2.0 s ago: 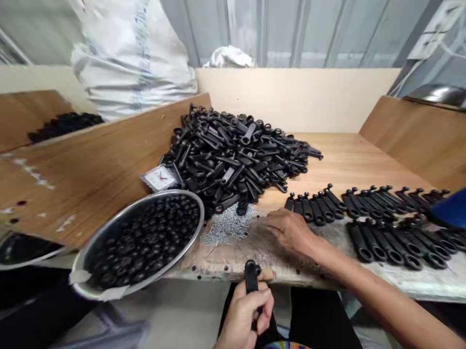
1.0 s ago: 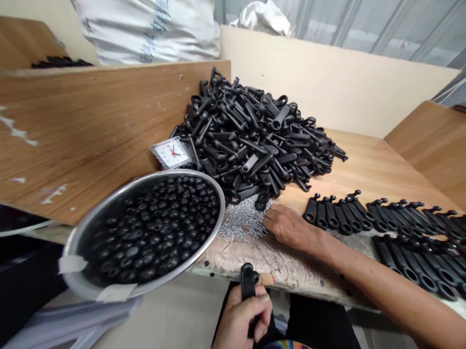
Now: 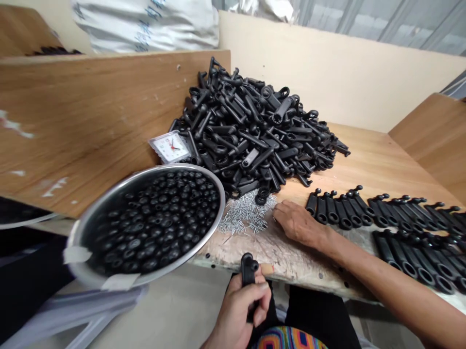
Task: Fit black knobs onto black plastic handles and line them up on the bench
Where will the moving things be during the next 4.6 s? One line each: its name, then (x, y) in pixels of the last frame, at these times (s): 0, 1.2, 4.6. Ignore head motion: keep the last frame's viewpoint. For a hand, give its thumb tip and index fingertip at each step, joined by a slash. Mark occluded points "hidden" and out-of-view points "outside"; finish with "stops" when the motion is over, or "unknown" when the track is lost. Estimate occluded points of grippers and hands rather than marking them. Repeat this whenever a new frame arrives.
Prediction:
black plastic handle: (248, 281) outside hidden
left hand: (265, 284)/(264, 284) (365, 331)/(364, 335) (170, 323)/(186, 301)
right hand: (279, 217)/(277, 222) (371, 309)/(358, 300) (168, 225)/(170, 224)

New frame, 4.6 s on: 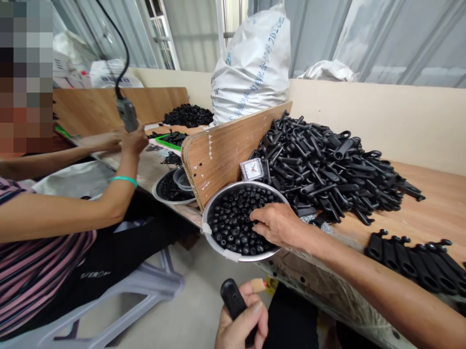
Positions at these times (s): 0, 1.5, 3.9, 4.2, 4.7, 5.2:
black plastic handle: (237, 308) outside outside outside outside outside
black ball knob: hidden outside hidden (405, 345) outside hidden
left hand: (259, 298)/(263, 290) outside outside/(384, 348) outside outside outside
right hand: (257, 224)/(255, 223) outside outside outside outside outside

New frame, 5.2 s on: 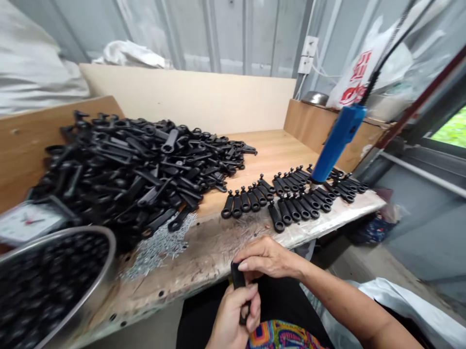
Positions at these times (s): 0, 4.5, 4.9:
right hand: (240, 269)/(233, 269) (102, 257)/(107, 260) (80, 280)/(86, 284)

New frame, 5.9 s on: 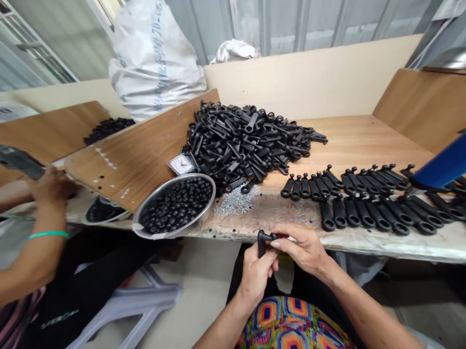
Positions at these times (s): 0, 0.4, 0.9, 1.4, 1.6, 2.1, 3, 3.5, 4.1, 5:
black plastic handle: (262, 250) (272, 252) (283, 253) (255, 254) (253, 253) (244, 256) (262, 246) (283, 248) (314, 217) (311, 217)
black ball knob: (274, 237) (288, 242) (291, 241) (261, 239) (261, 243) (252, 245) (266, 227) (285, 228) hidden hidden
left hand: (277, 246)/(278, 253) (285, 247)/(284, 256) (296, 253)/(295, 271) (265, 256)/(272, 252) (263, 259)/(271, 254) (255, 261)/(264, 255) (276, 246)/(277, 250) (295, 251)/(295, 261) (291, 241)/(308, 246) unknown
right hand: (276, 242)/(271, 241) (291, 247)/(285, 243) (295, 246)/(287, 241) (267, 197)/(265, 199) (265, 190)/(263, 191) (256, 197)/(252, 200) (270, 226)/(276, 233) (291, 224)/(286, 225) (315, 204)/(314, 203) (255, 190)/(253, 192)

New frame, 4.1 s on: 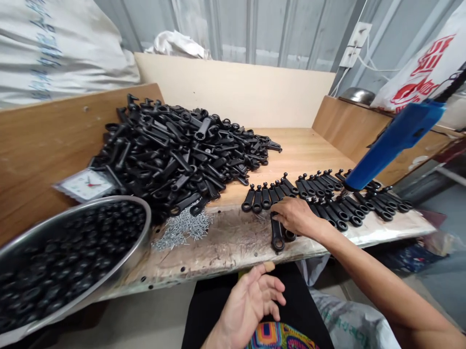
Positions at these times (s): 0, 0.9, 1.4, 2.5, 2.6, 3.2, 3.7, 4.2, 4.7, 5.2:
black plastic handle: (199, 205) (199, 205) (196, 201) (121, 348) outside (122, 342) (219, 273) (220, 276) (212, 276) (188, 300)
black ball knob: hidden hidden hidden hidden hidden (124, 258) (233, 270) (232, 273) (216, 272) (194, 284)
right hand: (277, 217)/(276, 215) (210, 210)/(209, 212) (191, 206)/(196, 208) (89, 257)/(92, 258) (90, 258)/(89, 262) (122, 267)/(118, 263) (233, 277)/(226, 268) (233, 279)/(227, 273) (213, 278)/(209, 278) (220, 203)/(223, 204)

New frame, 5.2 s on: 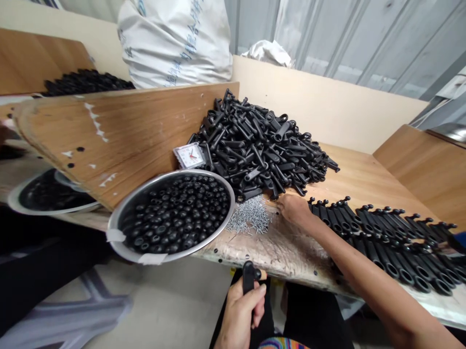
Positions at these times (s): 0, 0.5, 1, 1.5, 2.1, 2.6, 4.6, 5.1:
black plastic handle: (249, 286) (252, 287) (259, 282) (270, 274) (294, 293) (313, 314) (324, 249) (324, 249)
black ball knob: (258, 274) (258, 269) (265, 262) (280, 260) (302, 269) hidden hidden hidden
left hand: (264, 284)/(265, 280) (267, 288)/(267, 279) (275, 283)/(273, 273) (287, 278)/(282, 277) (311, 296)/(304, 294) (324, 306)/(317, 303) unknown

